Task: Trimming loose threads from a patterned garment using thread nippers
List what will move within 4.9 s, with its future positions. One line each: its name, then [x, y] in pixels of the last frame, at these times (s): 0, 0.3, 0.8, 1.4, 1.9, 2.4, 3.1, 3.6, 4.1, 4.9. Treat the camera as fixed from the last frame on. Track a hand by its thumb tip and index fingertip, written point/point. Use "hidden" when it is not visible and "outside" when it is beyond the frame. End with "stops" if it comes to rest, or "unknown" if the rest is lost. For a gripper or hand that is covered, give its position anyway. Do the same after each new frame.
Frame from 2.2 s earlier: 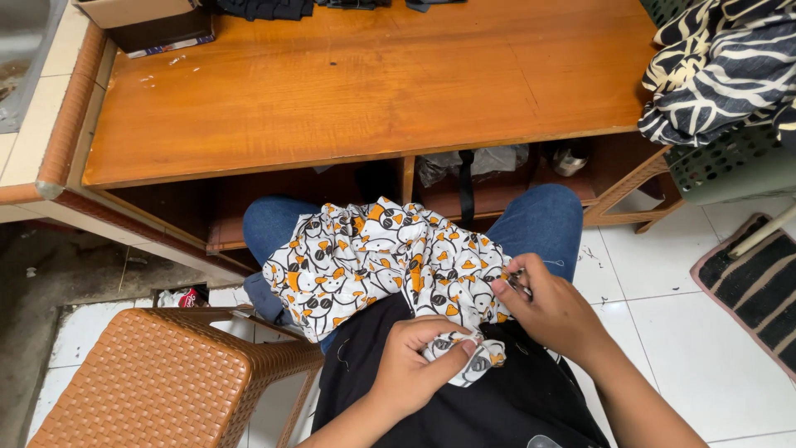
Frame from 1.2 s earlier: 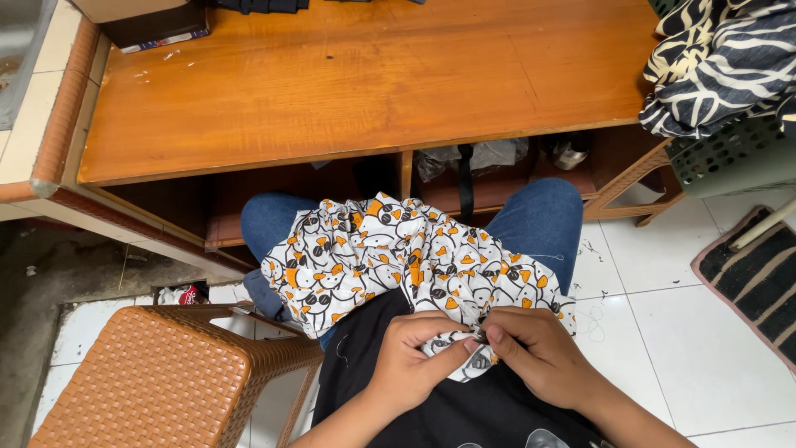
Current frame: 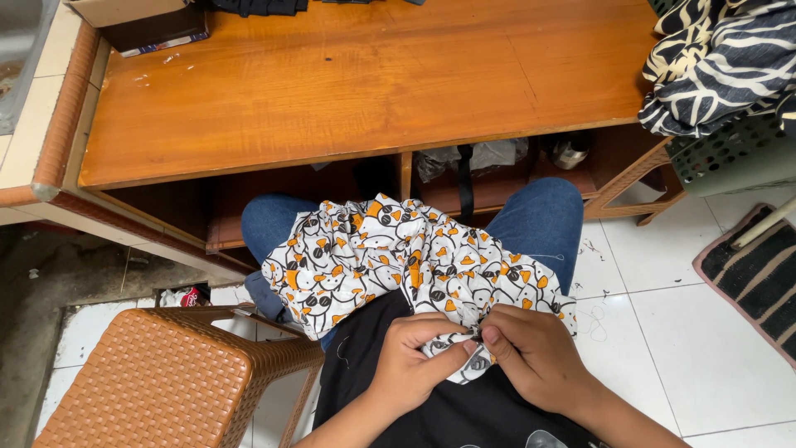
small black thread nippers: [480, 333] [480, 335] [479, 334] [479, 332] [494, 331] [519, 333] [515, 329] [499, 331] [483, 333] [505, 339]
left hand: [475, 343]/[472, 343] [475, 344]/[472, 344] [476, 342]/[473, 344] [469, 337]/[466, 330] [473, 340]/[468, 333] [479, 340]/[469, 340] [474, 339]/[471, 337] [469, 335]/[466, 333] [461, 331]/[454, 324] [466, 333]/[461, 328]
right hand: [488, 328]/[493, 348] [486, 329]/[493, 346] [485, 327]/[490, 344] [486, 327]/[491, 342] [500, 334]/[489, 338] [475, 338]/[478, 338] [482, 324]/[485, 334] [564, 289]/[541, 297] [491, 333]/[482, 357] [480, 328]/[499, 353]

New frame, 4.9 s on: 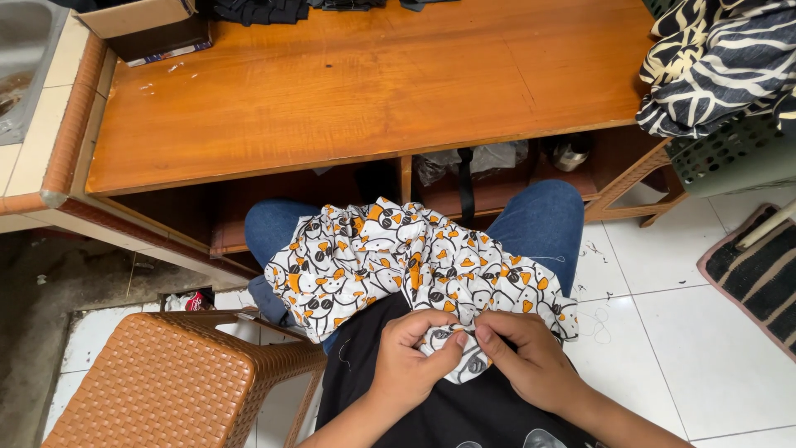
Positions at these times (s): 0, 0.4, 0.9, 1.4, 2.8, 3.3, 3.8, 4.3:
small black thread nippers: [502, 340] [503, 339] [503, 339] [503, 340] [502, 342] [482, 335] [491, 337] [507, 369]
right hand: [477, 328]/[497, 354] [478, 328]/[493, 354] [477, 328]/[492, 354] [478, 328]/[481, 347] [479, 330]/[477, 340] [479, 335]/[476, 341] [481, 339]/[476, 332] [468, 360]/[472, 342]

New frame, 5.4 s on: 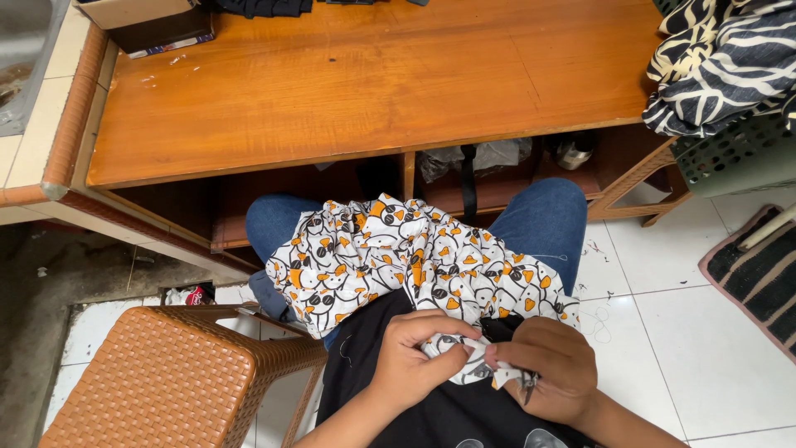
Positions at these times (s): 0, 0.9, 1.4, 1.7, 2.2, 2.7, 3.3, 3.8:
small black thread nippers: [527, 385] [560, 314] [485, 331] stops
right hand: [489, 379]/[489, 350] [565, 278]/[537, 306] [494, 324]/[501, 352] [489, 325]/[504, 354] [489, 328]/[500, 355] [489, 326]/[500, 353] [490, 324]/[504, 351] [492, 325]/[499, 347]

